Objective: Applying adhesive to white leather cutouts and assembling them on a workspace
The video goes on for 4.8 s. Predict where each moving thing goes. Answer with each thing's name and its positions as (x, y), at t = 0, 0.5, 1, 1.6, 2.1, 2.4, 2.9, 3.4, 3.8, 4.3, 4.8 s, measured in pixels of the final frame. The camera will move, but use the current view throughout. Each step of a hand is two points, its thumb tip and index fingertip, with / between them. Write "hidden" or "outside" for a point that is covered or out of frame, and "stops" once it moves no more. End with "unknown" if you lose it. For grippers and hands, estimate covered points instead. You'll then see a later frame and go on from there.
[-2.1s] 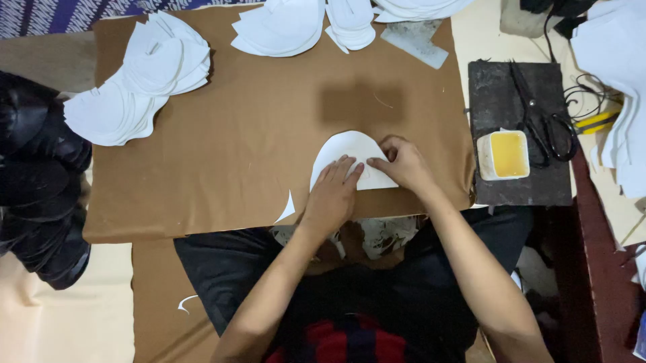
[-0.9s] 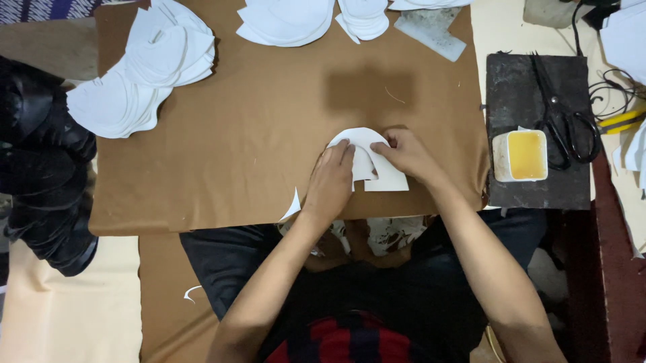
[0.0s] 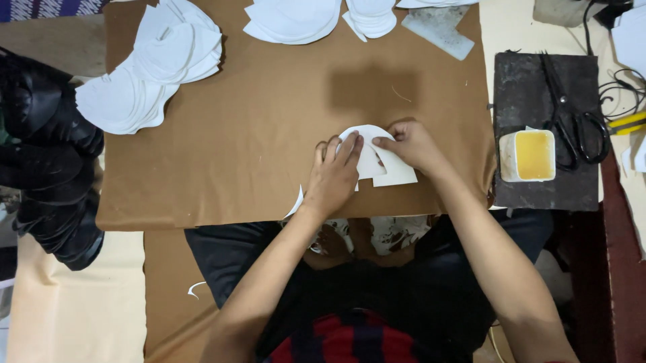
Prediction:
white semicircular notched leather piece: (367, 152) (370, 152) (370, 152) (367, 150) (370, 153) (371, 155) (372, 155) (374, 161) (371, 159) (368, 170) (386, 209)
left hand: (352, 167)/(361, 139) (354, 169)/(367, 140) (354, 168)/(371, 144) (362, 173)/(379, 159) (362, 172)/(383, 169) (372, 175)/(383, 171) (371, 176)/(385, 172) (352, 163)/(378, 155) (351, 182)/(322, 146) (352, 179)/(345, 165) (376, 199)/(373, 192)
right hand: (375, 140)/(381, 141) (383, 146)/(394, 133) (383, 152)/(384, 142) (394, 160)/(397, 158) (392, 171)/(396, 166) (396, 190)/(392, 176) (396, 187)/(398, 186) (380, 211)/(383, 187) (375, 217)/(380, 184) (381, 184)/(387, 173) (392, 198)/(394, 192)

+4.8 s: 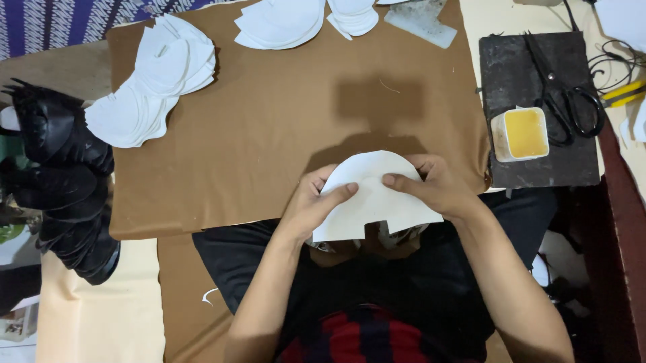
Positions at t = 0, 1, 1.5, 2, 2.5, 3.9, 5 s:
white semicircular notched leather piece: (376, 194) (375, 152) (376, 152) (376, 152) (376, 151) (366, 155) (382, 180)
left hand: (363, 184)/(361, 178) (371, 159)/(370, 139) (366, 163)/(370, 140) (364, 168)/(378, 140) (368, 163)/(369, 138) (366, 199)/(351, 176) (359, 155)/(363, 156)
right hand: (381, 183)/(383, 178) (369, 132)/(387, 137) (378, 140)/(393, 147) (386, 152)/(404, 161) (392, 168)/(410, 170) (361, 146)/(376, 152) (386, 152)/(395, 160)

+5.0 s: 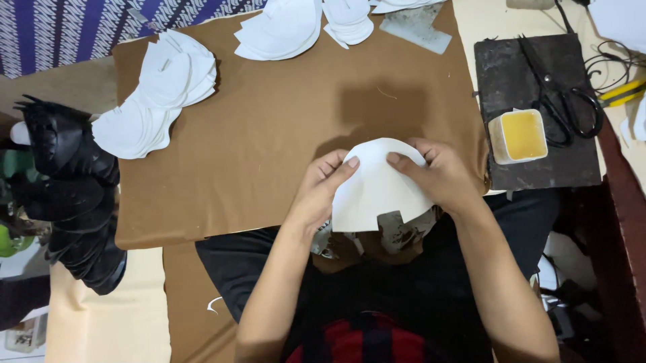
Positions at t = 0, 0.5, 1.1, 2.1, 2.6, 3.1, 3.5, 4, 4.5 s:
white semicircular notched leather piece: (382, 185) (385, 187) (385, 190) (370, 173) (368, 175) (333, 134) (297, 58) (283, 29) (283, 29)
left hand: (358, 160)/(363, 161) (376, 181)/(369, 175) (371, 191)/(367, 187) (357, 184)/(347, 186) (361, 194)/(357, 173) (326, 146)/(317, 140) (306, 69)/(283, 68) (214, 83)/(219, 90) (161, 70)/(179, 97)
right hand: (385, 156)/(394, 164) (389, 164)/(400, 175) (392, 167)/(398, 168) (383, 184)/(394, 173) (381, 195)/(384, 164) (404, 137)/(406, 136) (400, 141)/(402, 138) stops

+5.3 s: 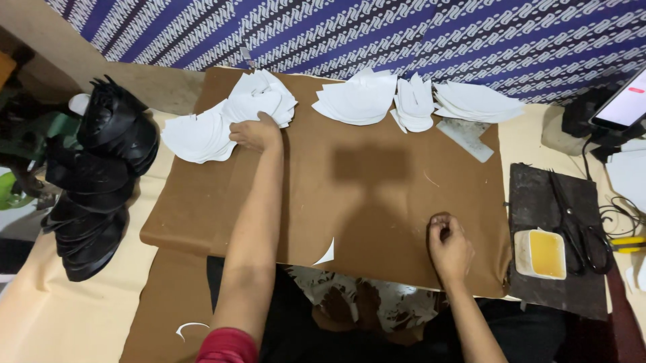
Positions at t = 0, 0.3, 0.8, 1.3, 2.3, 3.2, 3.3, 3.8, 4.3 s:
stack of white U-shaped cutouts: (280, 105) (280, 105) (280, 105) (280, 105) (273, 108) (265, 96) (260, 89) (277, 50) (354, 179)
stack of small white heart-shaped cutouts: (254, 103) (254, 103) (254, 103) (254, 103) (255, 106) (258, 93) (252, 88) (270, 49) (353, 167)
left hand: (258, 115)/(234, 125) (249, 110)/(233, 134) (265, 137)/(259, 106) (266, 126)/(256, 106) (269, 140)/(256, 109) (255, 106)/(246, 100) (248, 103)/(242, 105) (262, 89)/(254, 65) (342, 159)/(335, 165)

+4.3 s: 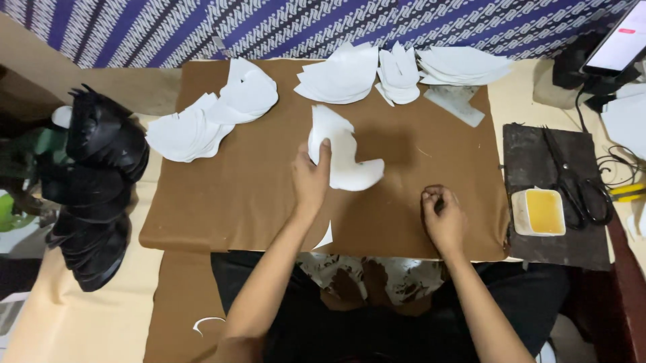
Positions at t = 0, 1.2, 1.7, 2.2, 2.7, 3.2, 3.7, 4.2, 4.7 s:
stack of white U-shaped cutouts: (341, 161) (380, 200) (380, 203) (382, 212) (369, 183) (380, 208) (391, 211) (374, 211) (387, 203)
stack of small white heart-shaped cutouts: (337, 149) (378, 191) (382, 197) (409, 188) (390, 208) (456, 202) (460, 202) (466, 207) (466, 207)
left hand: (326, 143)/(321, 149) (384, 196)/(354, 183) (378, 200)/(371, 183) (400, 185)/(395, 166) (369, 219)/(367, 207) (372, 189)/(342, 174) (380, 190)/(366, 182) (362, 174)/(377, 185) (382, 173)/(400, 189)
right hand: (427, 196)/(429, 191) (390, 205)/(409, 188) (412, 207)/(421, 191) (413, 193)/(431, 176) (398, 202)/(407, 198) (464, 201)/(493, 197) (455, 203)/(492, 184) (388, 234)/(394, 220) (391, 240)/(397, 227)

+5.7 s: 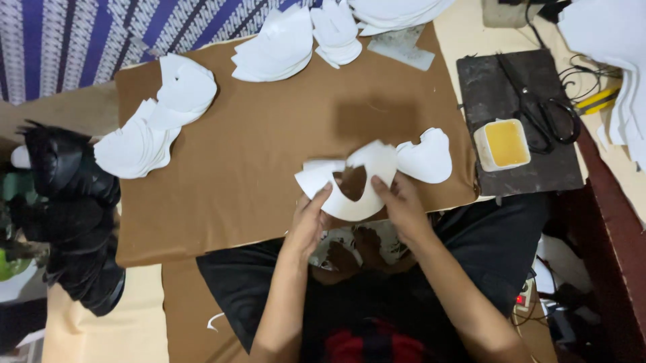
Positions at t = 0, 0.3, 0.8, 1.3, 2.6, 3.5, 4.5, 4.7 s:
stack of white U-shaped cutouts: (351, 207) (348, 208) (351, 213) (352, 215) (355, 220) stops
single white U-shaped cutout: hidden hidden hidden (350, 212) (355, 219) (416, 262) (422, 254) (424, 261)
left hand: (335, 181)/(337, 177) (332, 189)/(306, 184) (318, 185)/(307, 180) (340, 182)/(334, 165) (345, 204)/(343, 194) (396, 239)/(395, 229) (402, 244)/(405, 233) (399, 243)/(406, 232)
right hand: (368, 170)/(370, 166) (367, 178)/(380, 192) (370, 193)/(398, 177) (383, 201)/(402, 183) (500, 181)/(513, 173) (439, 268)/(422, 238) (447, 273)/(425, 235) (454, 278)/(423, 241)

